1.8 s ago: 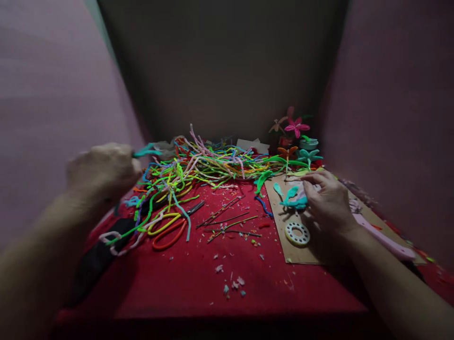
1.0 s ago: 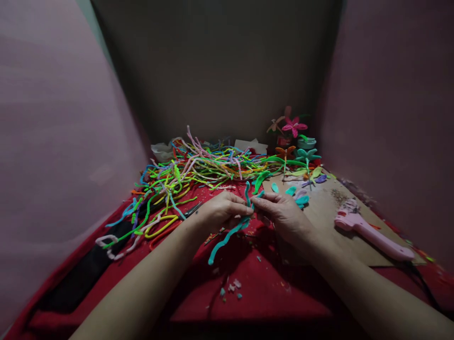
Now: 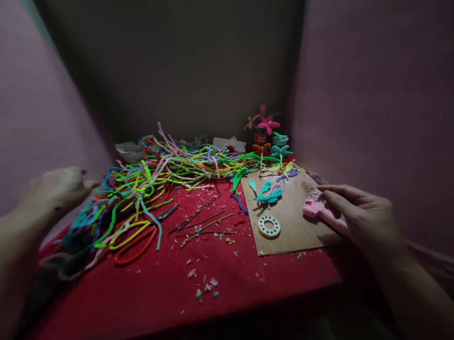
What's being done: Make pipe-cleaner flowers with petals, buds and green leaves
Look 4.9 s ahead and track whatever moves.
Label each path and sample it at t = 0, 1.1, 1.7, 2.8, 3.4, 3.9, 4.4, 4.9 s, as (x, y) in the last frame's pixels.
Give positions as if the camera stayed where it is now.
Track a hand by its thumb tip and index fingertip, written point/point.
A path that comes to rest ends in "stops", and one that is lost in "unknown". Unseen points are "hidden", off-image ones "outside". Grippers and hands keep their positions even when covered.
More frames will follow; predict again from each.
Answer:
pink hot glue gun: (328, 215) (319, 208) (319, 208) (352, 190) (254, 165) (240, 185) stops
teal pipe-cleaner petal with short stem: (265, 188) (267, 183) (263, 186) (263, 171) (212, 178) (212, 183) stops
left hand: (120, 175)/(113, 183) (270, 197)/(268, 199) (259, 182)/(259, 183) (260, 179)/(262, 180) (214, 183)/(213, 189) (215, 187)/(213, 192) stops
right hand: (321, 193)/(316, 190) (322, 214)/(319, 193) (324, 215)/(320, 191) (337, 198)/(331, 193) (250, 176)/(247, 182) (236, 195)/(232, 184) (235, 194)/(229, 177) (235, 196)/(229, 177)

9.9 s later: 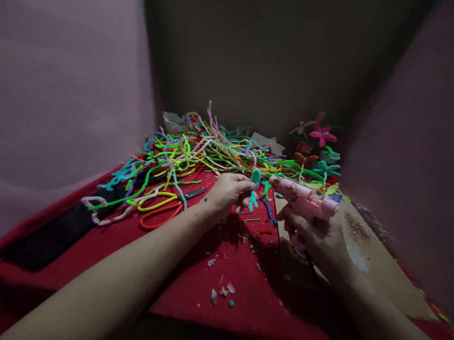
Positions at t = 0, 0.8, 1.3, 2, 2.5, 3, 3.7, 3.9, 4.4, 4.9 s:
right hand: (288, 208)/(282, 184) (285, 210)/(280, 186) (285, 213)/(277, 188) (286, 210)/(280, 186) (286, 211)/(280, 187) (289, 210)/(283, 184) (284, 215)/(275, 188) stops

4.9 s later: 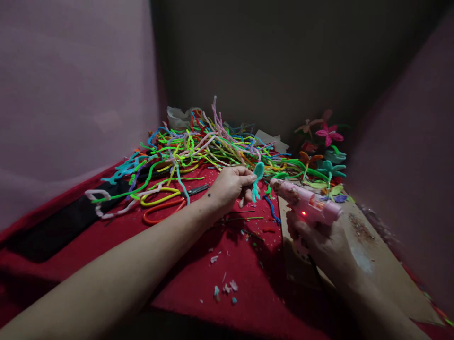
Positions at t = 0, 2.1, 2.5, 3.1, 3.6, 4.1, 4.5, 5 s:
pink hot glue gun: hidden (320, 202) (366, 210) (376, 240) (390, 263) stops
teal pipe-cleaner petal with short stem: (259, 174) (259, 175) (260, 176) (261, 175) (261, 176) (272, 181) (272, 185) (272, 189)
teal pipe-cleaner petal with long stem: hidden hidden (313, 217) (313, 217) (315, 221) (319, 197) (289, 191) (285, 193)
left hand: (257, 178)/(255, 184) (257, 179)/(256, 185) (258, 179)/(256, 185) (260, 180)/(257, 185) (261, 181)/(258, 186) (272, 186)/(266, 191) (275, 190)/(269, 194) (275, 196)/(269, 199)

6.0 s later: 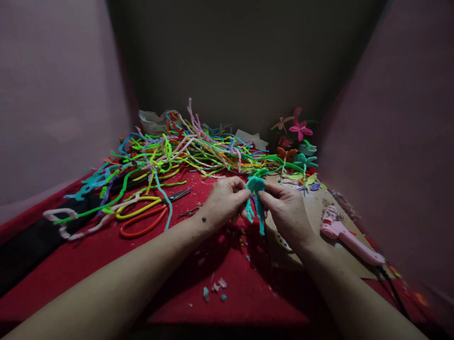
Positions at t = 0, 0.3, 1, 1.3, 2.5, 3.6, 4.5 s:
teal pipe-cleaner petal with short stem: (251, 187) (252, 187) (251, 187) (250, 185) (251, 192) (261, 187) (262, 187)
left hand: (252, 193)/(249, 197) (253, 194)/(250, 199) (254, 195)/(251, 199) (252, 191)/(250, 196) (248, 186)/(251, 187) (263, 193)/(257, 187) (258, 194)/(258, 183)
right hand: (258, 193)/(250, 190) (259, 193)/(250, 190) (256, 193)/(248, 189) (253, 196)/(246, 197) (257, 196)/(259, 195) (269, 193)/(271, 193) (270, 196)/(270, 197)

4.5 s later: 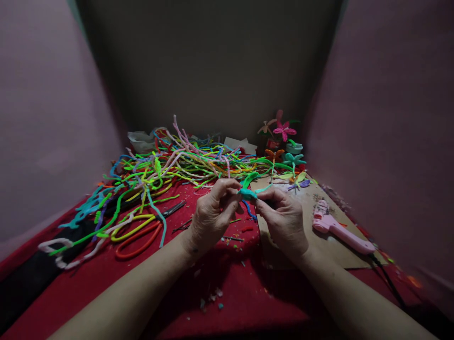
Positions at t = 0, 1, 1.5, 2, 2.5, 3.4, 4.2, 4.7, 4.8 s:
teal pipe-cleaner petal with short stem: (246, 194) (245, 198) (243, 198) (244, 198) (242, 198) (247, 183) (239, 185) (248, 192) (248, 192)
teal pipe-cleaner petal with long stem: (250, 196) (248, 201) (246, 201) (246, 201) (245, 200) (250, 185) (243, 187) (253, 193) (253, 193)
left hand: (242, 201)/(241, 191) (238, 200)/(240, 199) (237, 198)/(238, 198) (237, 198)/(239, 199) (235, 198)/(237, 198) (224, 180)/(223, 187) (246, 198)/(248, 200) (246, 202)/(246, 207) (247, 202)/(244, 202)
right hand: (255, 201)/(256, 202) (252, 204)/(255, 205) (250, 205)/(253, 205) (251, 204)/(254, 201) (250, 203)/(248, 200) (256, 195)/(258, 204) (247, 201)/(244, 204) (250, 199)/(250, 202) (251, 199)/(251, 202)

